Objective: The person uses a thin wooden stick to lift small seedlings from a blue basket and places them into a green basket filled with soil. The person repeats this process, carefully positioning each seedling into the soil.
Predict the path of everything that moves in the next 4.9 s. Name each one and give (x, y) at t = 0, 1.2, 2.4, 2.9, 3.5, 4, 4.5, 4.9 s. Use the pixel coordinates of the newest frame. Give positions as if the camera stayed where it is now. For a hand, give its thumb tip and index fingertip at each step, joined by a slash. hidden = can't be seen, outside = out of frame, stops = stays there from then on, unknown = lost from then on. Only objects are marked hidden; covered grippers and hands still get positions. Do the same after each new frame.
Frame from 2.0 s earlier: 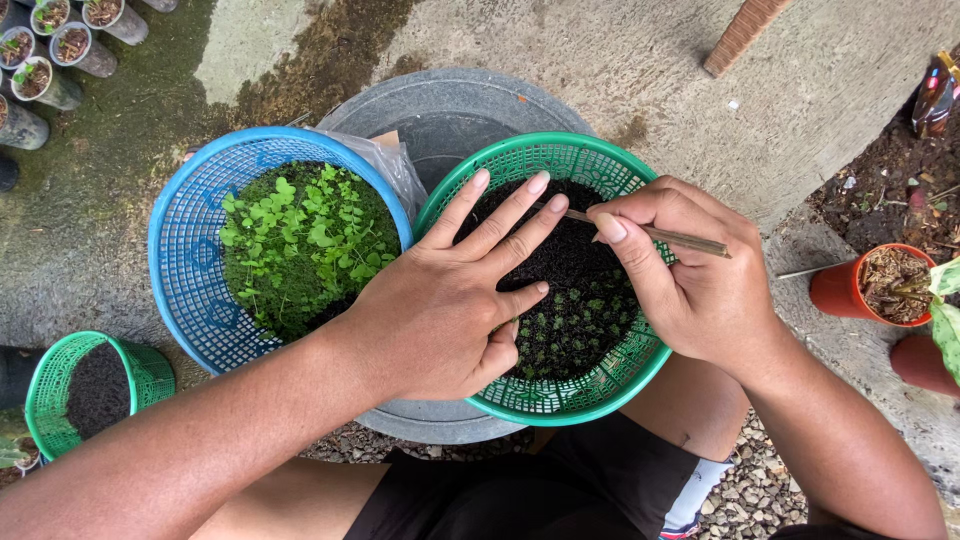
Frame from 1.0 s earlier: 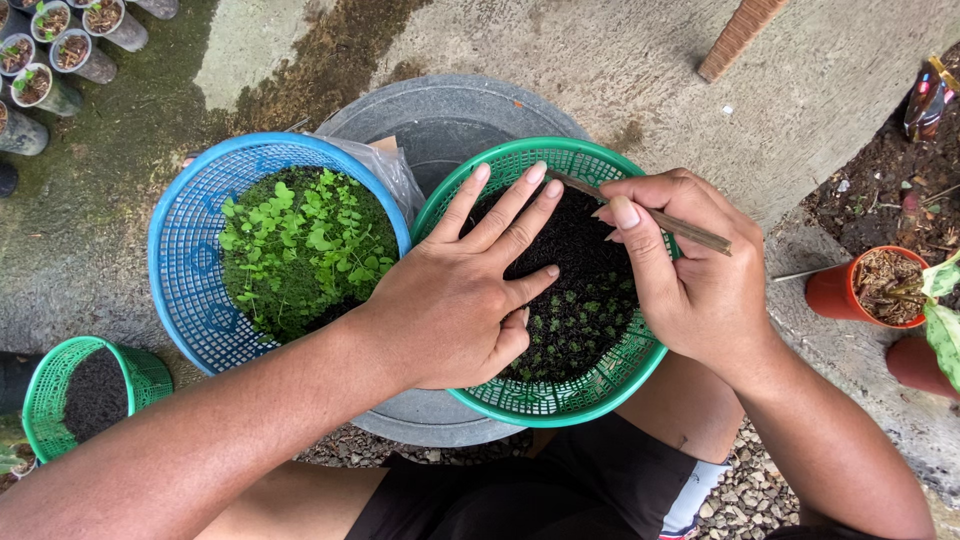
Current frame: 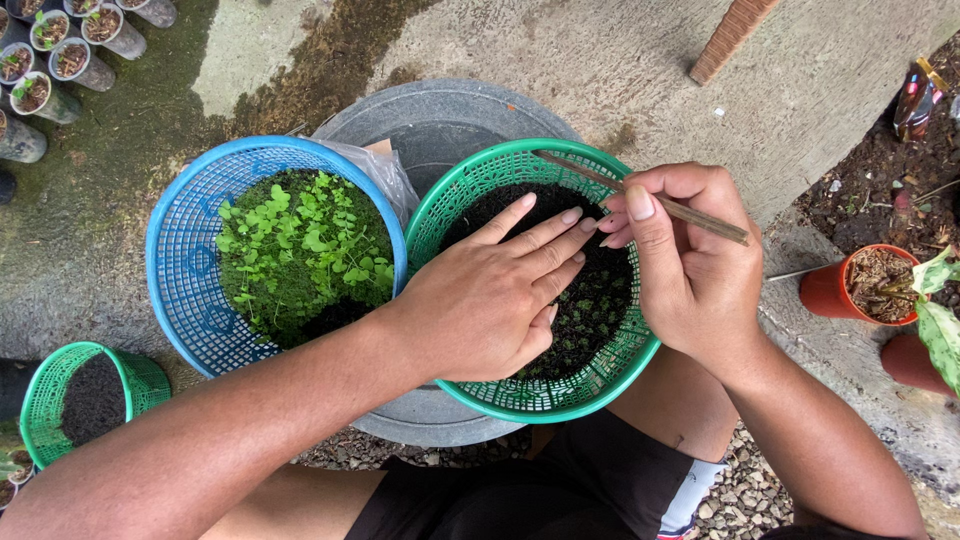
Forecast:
thin wooden stick: (641, 193) (637, 197) (635, 195) (633, 196) (634, 194) (634, 200) (629, 190) (621, 184)
left hand: (554, 315)/(574, 257) (562, 317)/(594, 239) (562, 296)/(560, 220) (547, 290)/(535, 209) (538, 296)/(516, 218) (546, 305)/(513, 221) (529, 291)/(499, 227) (529, 270)/(506, 201)
right hand: (639, 200)/(640, 188) (634, 201)/(637, 188) (633, 202)/(633, 190) (631, 202)/(630, 191) (634, 200)/(632, 189) (632, 200)/(632, 193) (629, 189)/(630, 182) (622, 181)/(625, 173)

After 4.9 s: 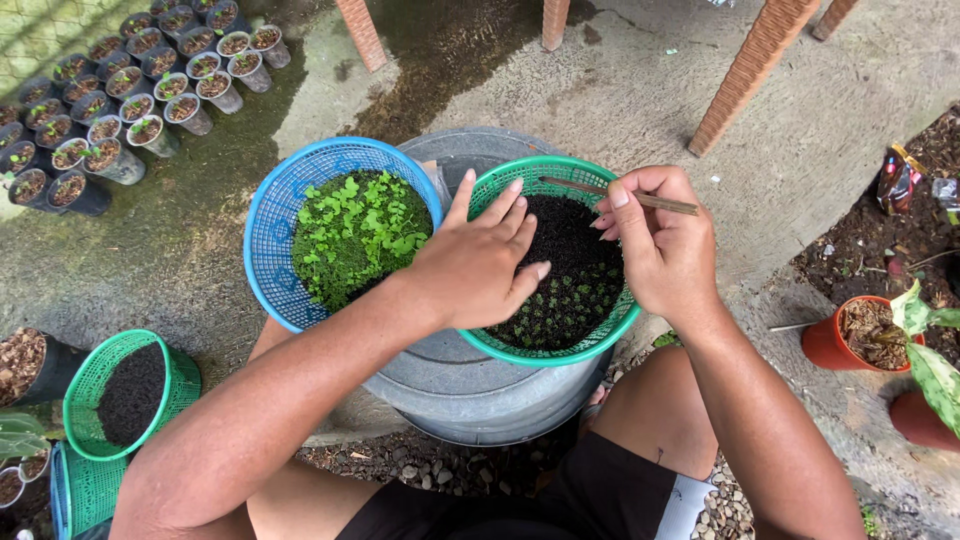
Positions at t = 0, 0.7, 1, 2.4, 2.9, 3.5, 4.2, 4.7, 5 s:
thin wooden stick: (618, 195) (611, 189) (612, 185) (707, 197) (666, 210) (571, 324) (475, 281) (512, 290) (503, 286)
left hand: (540, 268)/(524, 216) (523, 230)/(515, 214) (505, 208)/(511, 164) (524, 236)/(489, 232) (369, 291)/(368, 257) (322, 283)/(313, 284) (322, 299)/(304, 323) (329, 291)/(326, 293) (329, 298)/(328, 295)
right hand: (618, 190)/(621, 187) (609, 184)/(614, 183) (624, 167)/(614, 176) (729, 175)/(739, 185) (714, 235)/(717, 230) (611, 275)/(618, 259) (486, 287)/(484, 261) (526, 296)/(522, 278) (515, 289)/(514, 261)

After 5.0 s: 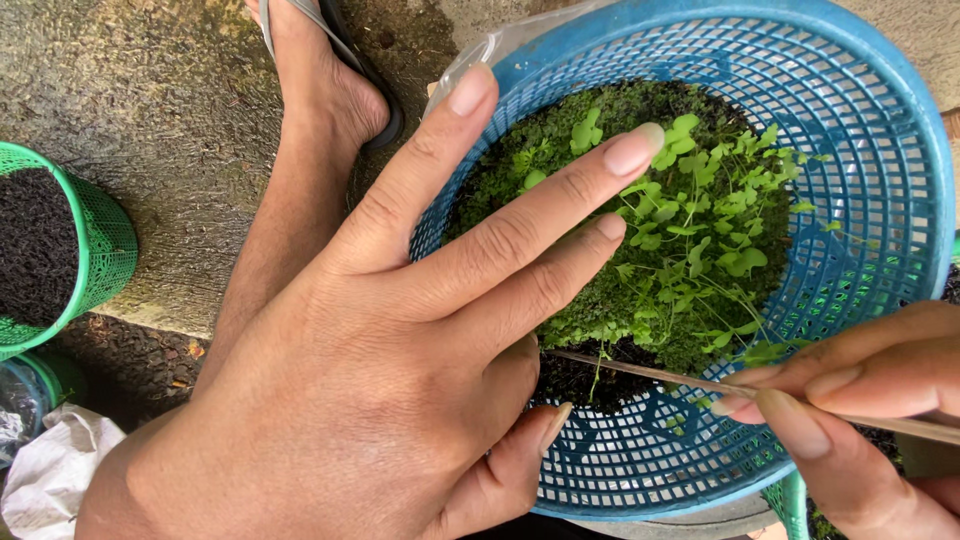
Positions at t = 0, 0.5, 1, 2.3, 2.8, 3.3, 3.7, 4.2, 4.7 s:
left hand: (553, 439)/(500, 364) (551, 428)/(490, 369) (547, 436)/(496, 366) (555, 428)/(513, 360) (548, 441)/(484, 382) (545, 438)/(478, 398) (557, 438)/(478, 398) (563, 439)/(495, 391) (548, 456)/(508, 377)
right hand: (791, 412)/(826, 378) (780, 390)/(807, 369) (785, 399)/(809, 373) (773, 407)/(795, 383) (764, 398)/(799, 382) (777, 433)/(779, 395) (739, 391)/(752, 349) (790, 442)/(789, 393) (766, 414)/(801, 411)

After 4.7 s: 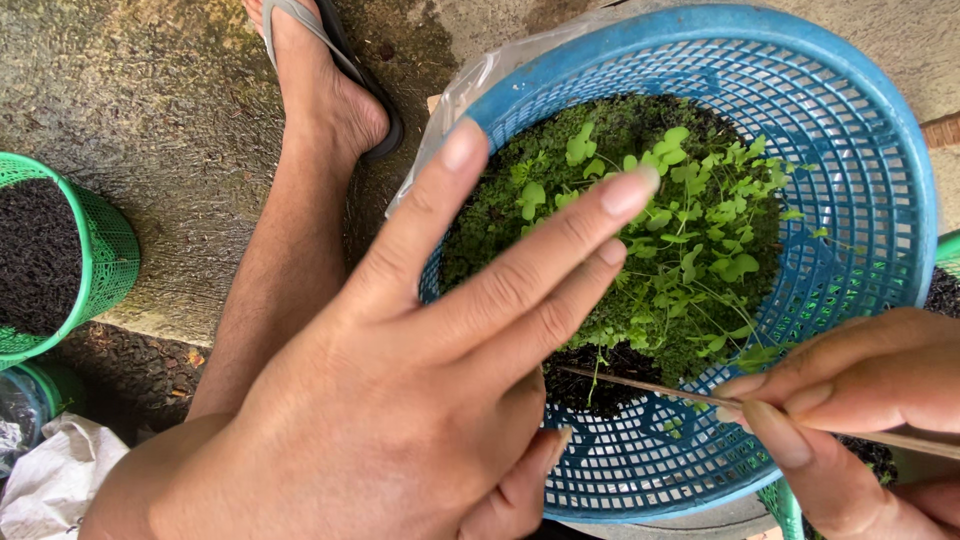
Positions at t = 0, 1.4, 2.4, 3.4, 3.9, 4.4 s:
thin wooden stick: (773, 411) (762, 403) (795, 384) (772, 362) (742, 343) (754, 346)
left hand: (548, 459)/(508, 382) (552, 474)/(482, 415) (539, 478)/(476, 431) (546, 467)/(487, 408) (550, 462)/(483, 417) (548, 462)/(473, 433)
right hand: (763, 417)/(797, 414) (767, 437)/(780, 393) (882, 369)/(841, 342) (808, 390)/(778, 339) (791, 356)/(802, 327) (782, 350)/(772, 335)

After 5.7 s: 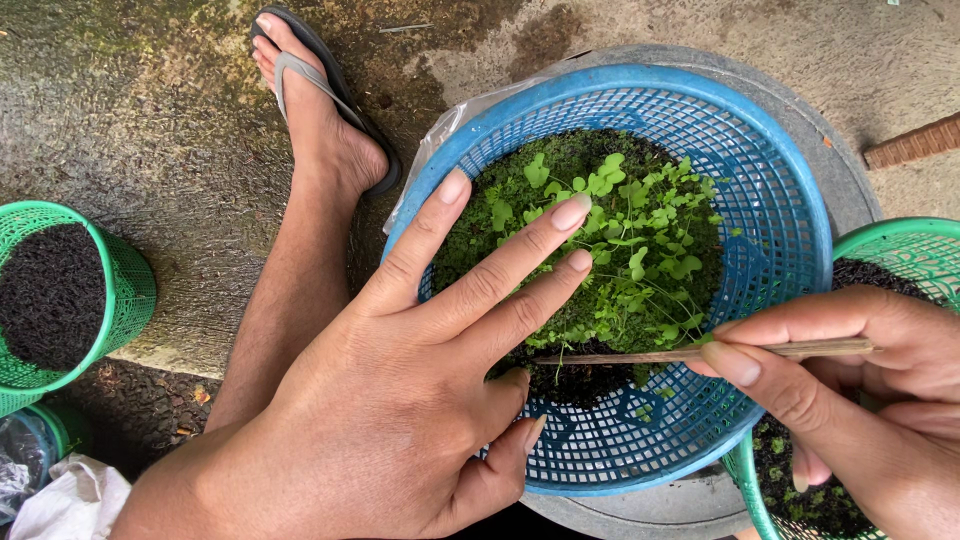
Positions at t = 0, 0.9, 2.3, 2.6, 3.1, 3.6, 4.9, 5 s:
thin wooden stick: (702, 354) (727, 352) (743, 343) (744, 343) (837, 373) outside (927, 395) (919, 399)
small green seedling: hidden hidden (556, 375) (555, 377) (636, 429) (837, 418) (855, 418) (844, 416)
left hand: (529, 443)/(483, 410) (525, 453)/(481, 426) (515, 472)/(486, 435) (518, 464)/(473, 438) (541, 463)/(507, 404) outside/(559, 439) (782, 471)/(816, 404) (784, 478)/(818, 399)
right hand: (747, 361)/(747, 340) (780, 346)/(775, 330) (794, 328)/(797, 318) (799, 327)/(802, 320) (908, 352)/(887, 352) outside outside outside

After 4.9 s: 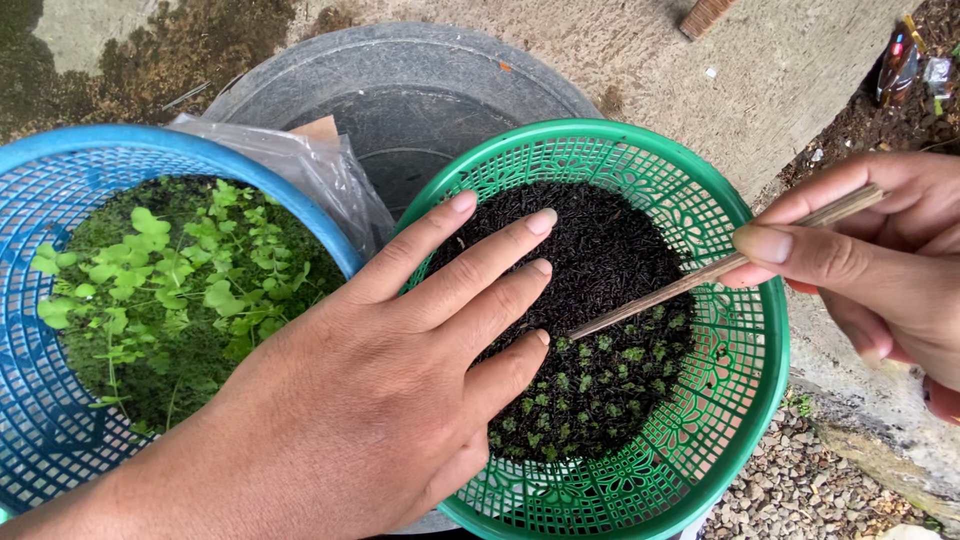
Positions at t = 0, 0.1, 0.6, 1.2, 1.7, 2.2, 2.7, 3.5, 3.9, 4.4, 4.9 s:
thin wooden stick: (726, 266) (723, 271) (715, 295) (716, 298) (722, 298) (746, 298) (743, 307) (729, 308) (723, 308) (744, 315) (754, 313)
left hand: (498, 428)/(522, 345) (498, 435)/(521, 341) (511, 440)/(525, 337) (520, 450)/(533, 343) (523, 447)/(529, 354) (522, 443)/(521, 355) (522, 441)/(531, 352) (513, 450)/(510, 363) (514, 453)/(512, 367) (519, 448)/(511, 360) (520, 437)/(508, 366)
right hand: (771, 227)/(760, 239) (779, 240)/(764, 246) (771, 275)/(752, 274) (772, 275)/(755, 272) (785, 274)/(765, 267) (802, 272)/(799, 265) (799, 285)/(798, 273) (791, 292)/(782, 276) (784, 287)/(769, 276) (782, 306)/(788, 293) (786, 317)/(776, 303)

